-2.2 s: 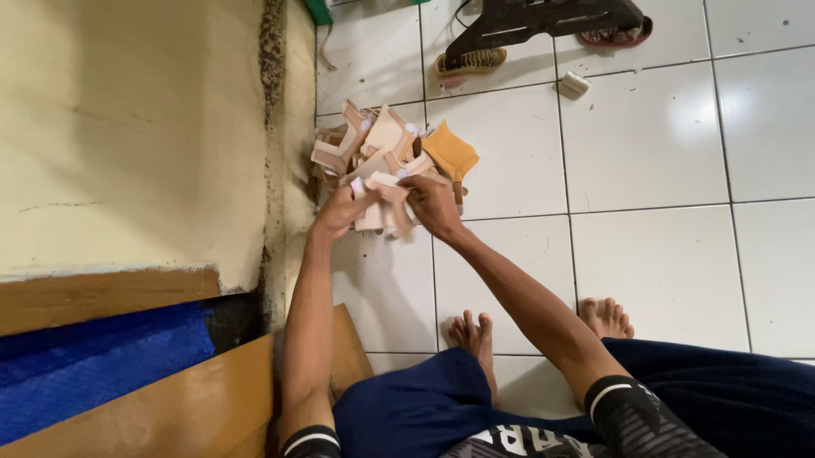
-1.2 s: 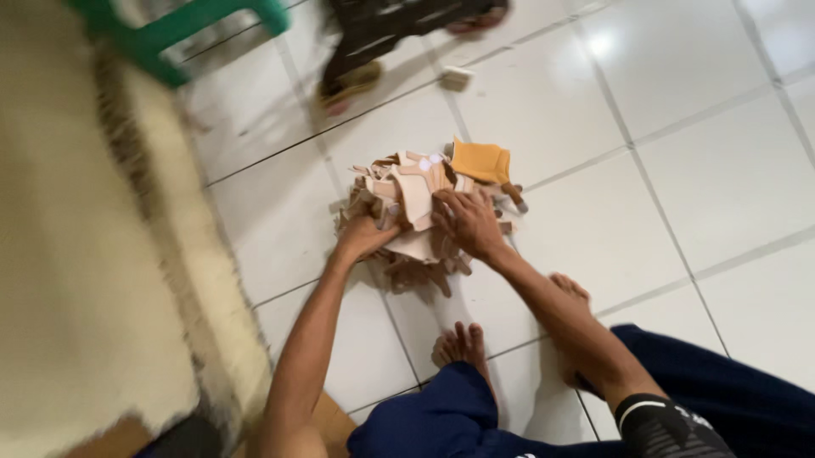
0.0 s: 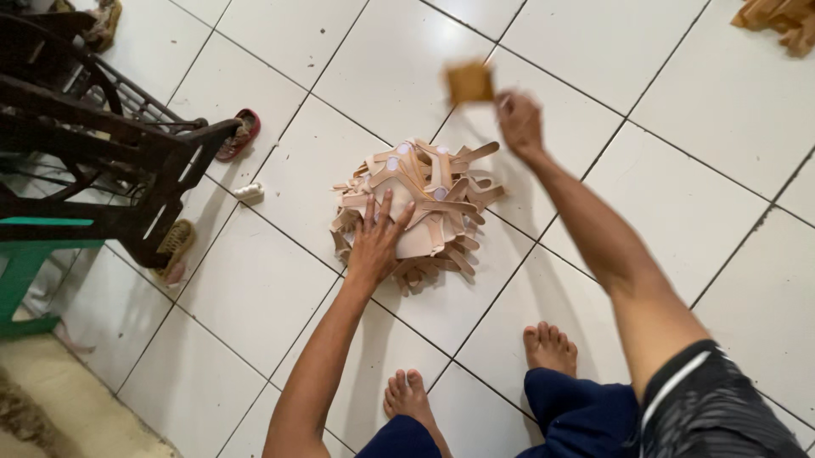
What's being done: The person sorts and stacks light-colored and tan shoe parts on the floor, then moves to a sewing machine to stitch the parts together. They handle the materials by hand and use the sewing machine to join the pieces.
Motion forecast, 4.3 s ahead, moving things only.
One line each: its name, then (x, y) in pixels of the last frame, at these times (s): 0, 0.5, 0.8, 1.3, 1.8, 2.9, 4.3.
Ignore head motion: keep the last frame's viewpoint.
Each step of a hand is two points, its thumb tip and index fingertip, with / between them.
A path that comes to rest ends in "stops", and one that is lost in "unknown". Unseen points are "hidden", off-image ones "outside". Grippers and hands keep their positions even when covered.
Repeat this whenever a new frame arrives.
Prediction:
pile of light beige shoe parts: (410, 214) (413, 207) (437, 192) (454, 83) (440, 9) outside outside
tan U-shaped shoe part: (470, 83) outside stops
left hand: (405, 249)/(413, 201) (384, 224)/(358, 207) (421, 208)/(388, 198) (442, 94)/(392, 87) (420, 26)/(383, 20) outside outside
right hand: (492, 84)/(489, 86) (430, 239)/(429, 178) (438, 254)/(441, 181) (451, 144)/(460, 66) (441, 81)/(445, 2) outside outside

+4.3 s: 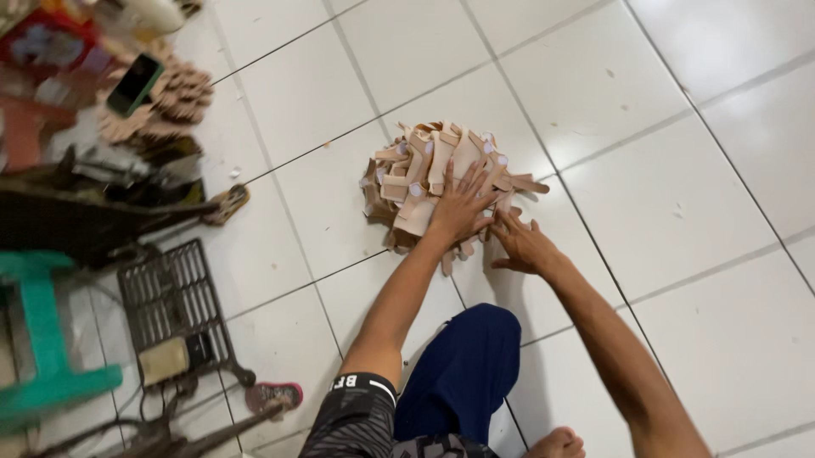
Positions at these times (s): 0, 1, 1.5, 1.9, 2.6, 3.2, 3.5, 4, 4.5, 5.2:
pile of light beige shoe parts: (436, 188) (311, 194) (310, 201) (361, 197) stops
left hand: (505, 219)/(507, 185) (338, 218)/(323, 178) (340, 217)/(331, 189) (436, 281)/(440, 270) outside outside outside (725, 432)/(739, 393) (710, 427)/(704, 386) outside
right hand: (490, 268)/(485, 219) (346, 269)/(325, 221) (440, 264)/(440, 224) outside outside outside outside outside outside outside

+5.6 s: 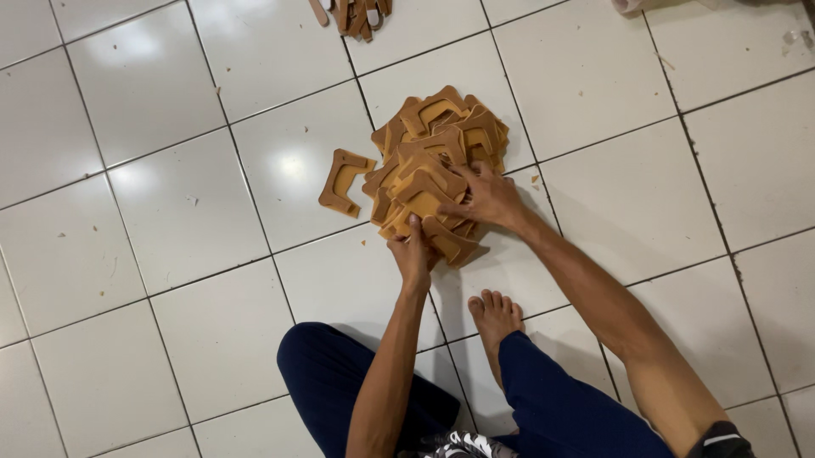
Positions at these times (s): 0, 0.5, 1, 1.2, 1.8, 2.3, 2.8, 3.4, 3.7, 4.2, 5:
tan U-shaped shoe part: (345, 181) (340, 161) (363, 181) (430, 189) hidden hidden hidden hidden hidden hidden hidden
tan U-shaped shoe part: hidden hidden hidden hidden hidden hidden hidden (365, 234) (365, 234) (365, 234) (369, 259)
left hand: (411, 204)/(413, 219) (348, 174)/(314, 164) (341, 197)/(347, 187) (423, 219)/(422, 191) (393, 260)/(372, 252) (442, 221)/(389, 213) (441, 213)/(385, 207) (385, 238)/(360, 231) (426, 211)/(394, 205) (414, 219)/(386, 214) (343, 252)/(341, 245)
right hand: (435, 217)/(453, 165) (416, 157)/(429, 135) (420, 141)/(393, 99) (423, 130)/(409, 106) (439, 200)/(434, 161) (456, 148)/(434, 95) (494, 142)/(507, 103) (408, 224)/(431, 160) (440, 130)/(455, 101) (478, 125)/(500, 108) (389, 223)/(407, 170)

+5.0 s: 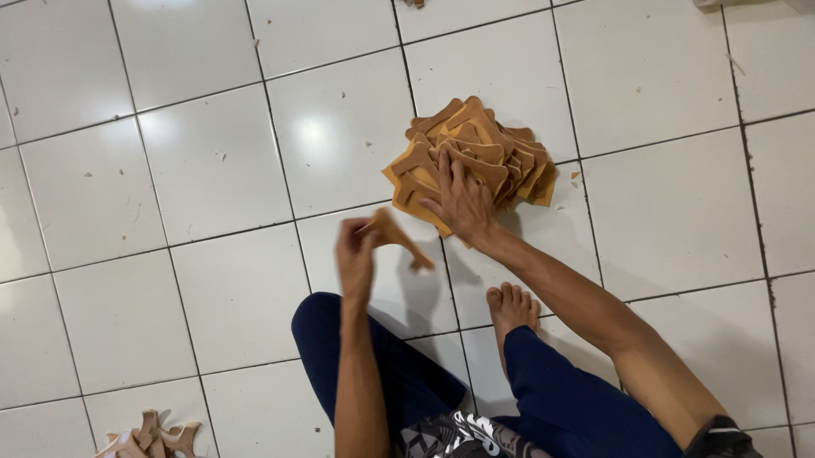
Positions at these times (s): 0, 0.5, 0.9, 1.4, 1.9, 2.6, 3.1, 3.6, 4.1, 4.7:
pile of tan shoe parts: (471, 159) (469, 169) (458, 173) (438, 153) (336, 22) hidden hidden hidden hidden hidden
left hand: (371, 226)/(370, 219) (417, 193)/(391, 187) (459, 183)/(400, 177) (461, 171)/(380, 158) (404, 65)/(172, 54) unknown
right hand: (419, 202)/(446, 149) (521, 126)/(547, 106) (464, 147)/(480, 155) (461, 139)/(448, 129) outside unknown

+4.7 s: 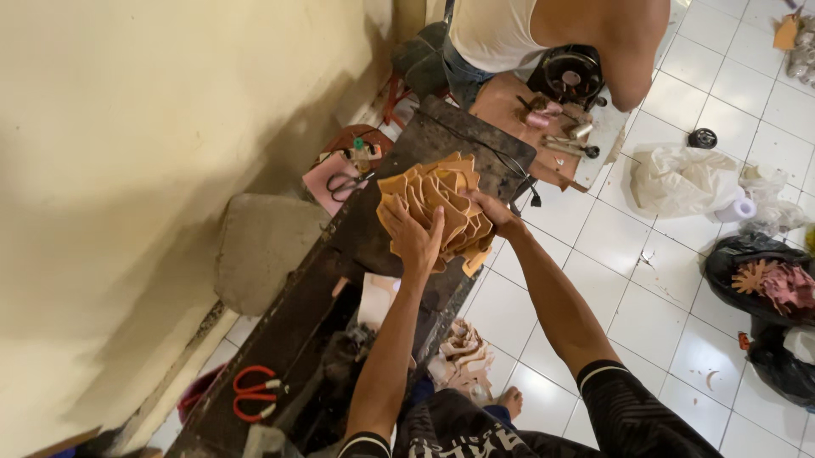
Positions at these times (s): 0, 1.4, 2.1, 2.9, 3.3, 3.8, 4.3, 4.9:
pile of tan shoe parts: (436, 210) (436, 186) (441, 193) (446, 205) (446, 205) hidden hidden hidden
left hand: (444, 204)/(390, 189) (449, 197)/(414, 169) (440, 187)/(413, 166) (491, 260)/(487, 238) (507, 435)/(511, 420) outside outside outside
right hand: (456, 184)/(443, 194) (457, 197)/(476, 165) (467, 191)/(487, 171) (490, 368)/(503, 368) outside outside outside outside

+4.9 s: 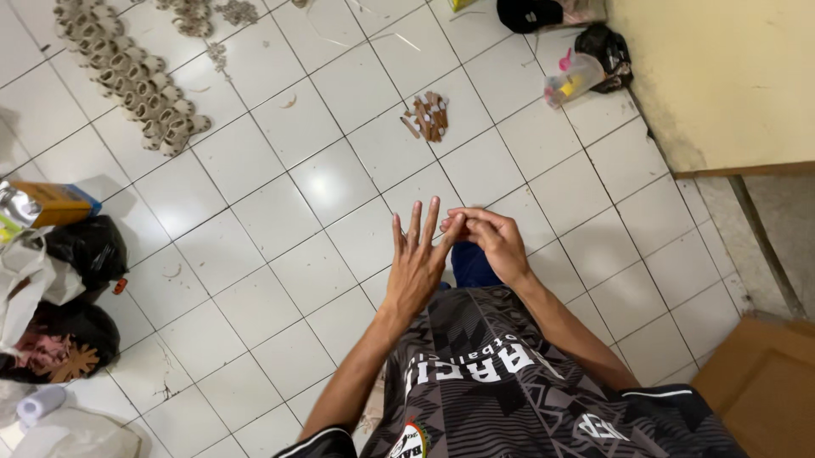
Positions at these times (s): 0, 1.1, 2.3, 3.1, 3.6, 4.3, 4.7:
bunch of brown straps with white tabs: (427, 117) (427, 117) (427, 120) (434, 122) (445, 126) (439, 113) (437, 89)
left hand: (430, 249)/(456, 211) (445, 178)/(445, 141) (420, 119)/(421, 122) (409, 113)/(406, 112) (416, 117)/(412, 119) (430, 92)/(434, 93) (426, 71)/(427, 68)
right hand: (465, 220)/(448, 210) (449, 128)/(443, 137) (417, 127)/(418, 93) (424, 120)/(430, 96) (432, 119)/(441, 97) (426, 98)/(424, 89) (430, 81)/(427, 59)

